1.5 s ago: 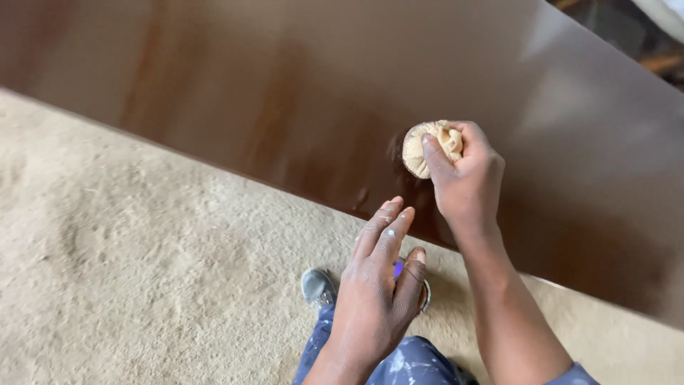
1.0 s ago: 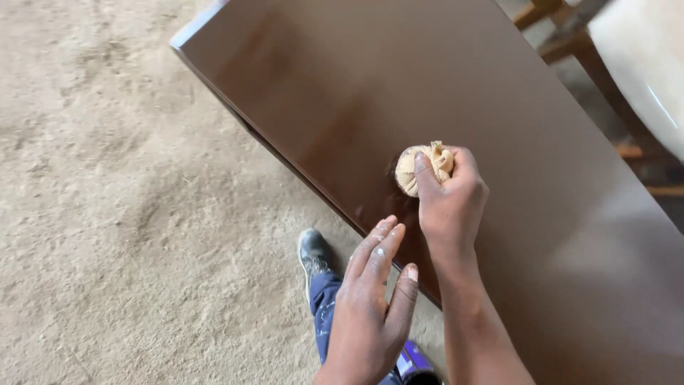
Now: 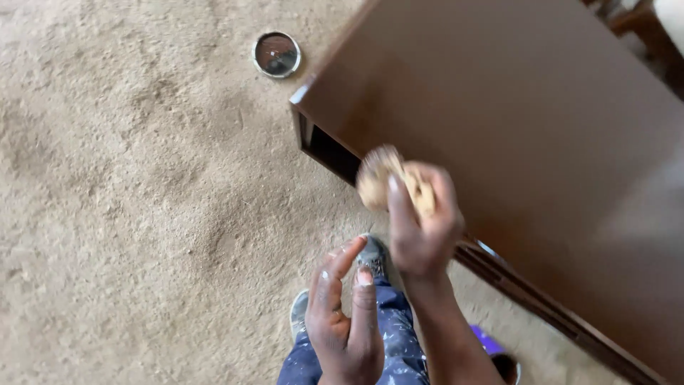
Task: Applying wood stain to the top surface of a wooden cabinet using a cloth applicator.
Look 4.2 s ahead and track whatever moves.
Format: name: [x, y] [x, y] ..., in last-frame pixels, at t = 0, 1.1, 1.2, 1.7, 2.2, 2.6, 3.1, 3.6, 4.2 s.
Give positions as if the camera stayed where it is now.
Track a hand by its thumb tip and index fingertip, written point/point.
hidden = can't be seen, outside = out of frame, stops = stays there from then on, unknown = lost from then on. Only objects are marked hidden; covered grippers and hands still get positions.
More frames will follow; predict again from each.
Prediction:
beige cloth applicator pad: [389, 182] outside outside outside [488, 378] outside outside outside outside
purple can of wood stain: [496, 359] [496, 359] [496, 359] [496, 359] [482, 365] [499, 380] outside outside outside
left hand: [362, 276]/[361, 243] outside outside outside [494, 368]/[471, 346] outside/[497, 368] outside outside outside
right hand: [400, 179]/[407, 174] outside outside outside [483, 383]/[484, 382] outside outside outside outside

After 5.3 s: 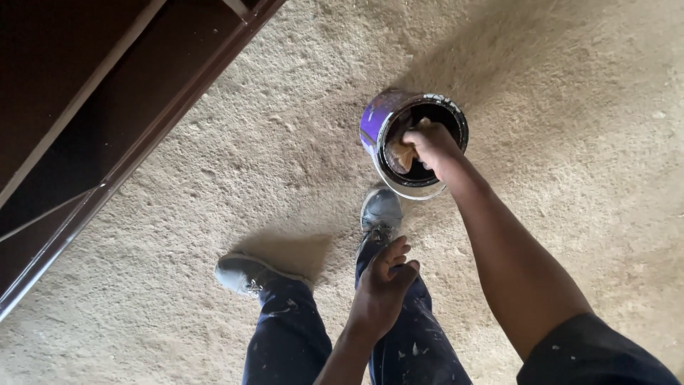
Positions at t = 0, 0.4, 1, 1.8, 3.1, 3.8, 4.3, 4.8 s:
beige cloth applicator pad: [405, 148] [412, 135] [408, 139] [412, 157] [404, 155] [400, 160] [420, 204] hidden
left hand: [416, 264]/[406, 237] [412, 264]/[403, 236] [409, 258]/[402, 235] [413, 255]/[403, 232] [408, 253]/[402, 234] [389, 263]/[389, 242] [329, 358]/[344, 313] unknown
right hand: [406, 137]/[410, 140] [411, 136]/[414, 128] [412, 132]/[419, 137] [419, 143]/[427, 146] [418, 154]/[417, 154] [402, 146]/[408, 150] [436, 196]/[422, 197] unknown

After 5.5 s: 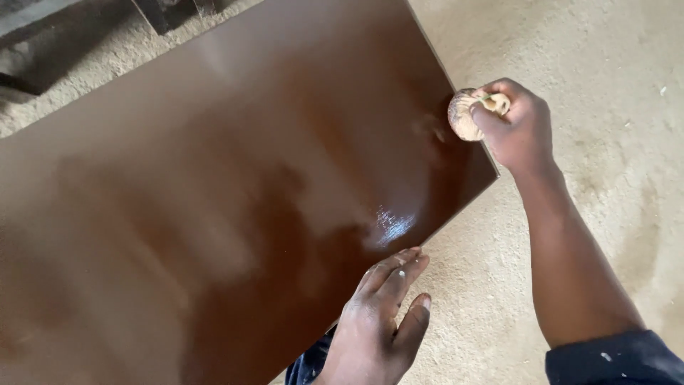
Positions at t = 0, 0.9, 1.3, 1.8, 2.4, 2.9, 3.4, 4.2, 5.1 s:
beige cloth applicator pad: [472, 112] [150, 336] outside outside outside outside outside [417, 348] [392, 299]
left hand: [423, 301]/[423, 257] outside outside outside unknown
right hand: [479, 108]/[479, 103] [150, 338]/[146, 320] outside outside outside outside outside [424, 349]/[419, 338] [392, 303]/[389, 300]

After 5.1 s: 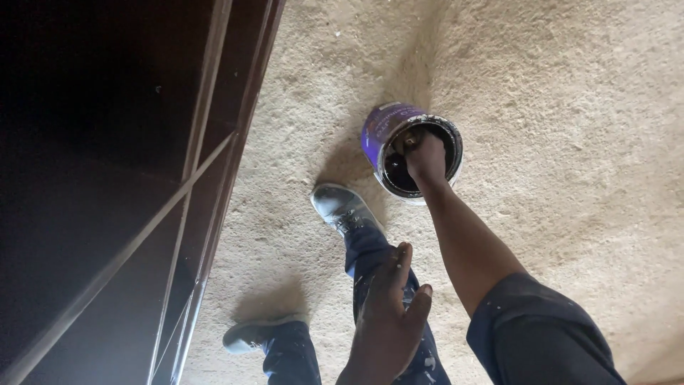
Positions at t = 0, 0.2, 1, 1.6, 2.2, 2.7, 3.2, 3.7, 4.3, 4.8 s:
beige cloth applicator pad: [408, 141] [411, 153] [418, 171] [405, 174] [408, 167] [412, 170] [413, 171] [422, 185] [408, 185] [425, 244]
left hand: [426, 290]/[407, 245] [430, 297]/[412, 252] [468, 296]/[455, 274] [464, 281]/[446, 262] [460, 282]/[444, 264] [459, 284]/[444, 266] [460, 285]/[444, 267] [459, 285]/[444, 266] [446, 281]/[435, 264] outside/[380, 366]
right hand: [410, 148]/[405, 144] [419, 144]/[432, 154] [426, 151]/[419, 160] [414, 169]/[419, 173] [424, 171]/[417, 162] [419, 162]/[430, 175] [408, 162]/[416, 173] [423, 173]/[416, 173] [423, 182]/[412, 176] [447, 228]/[423, 220]

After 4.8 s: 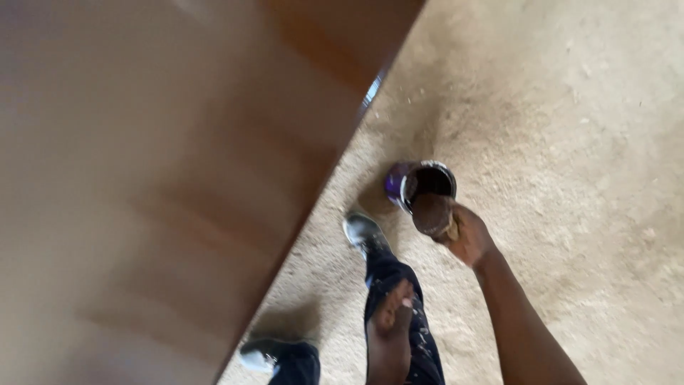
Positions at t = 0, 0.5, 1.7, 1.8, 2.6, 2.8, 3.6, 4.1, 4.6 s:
beige cloth applicator pad: [434, 216] [489, 87] [149, 194] [128, 246] outside outside outside outside outside
left hand: [410, 301]/[407, 284] [367, 213]/[379, 175] outside outside outside outside outside outside outside
right hand: [447, 202]/[432, 203] [516, 77]/[497, 66] [140, 189]/[134, 174] [124, 243]/[112, 230] outside outside outside outside outside

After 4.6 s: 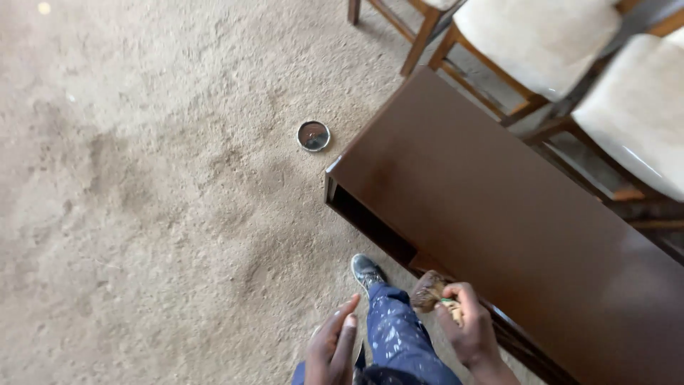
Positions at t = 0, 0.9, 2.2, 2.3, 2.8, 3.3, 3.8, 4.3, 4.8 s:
beige cloth applicator pad: [433, 294] outside outside outside outside outside outside outside outside
left hand: [352, 319]/[355, 295] outside outside outside outside outside outside outside outside
right hand: [440, 306]/[445, 296] outside outside outside outside outside outside outside outside

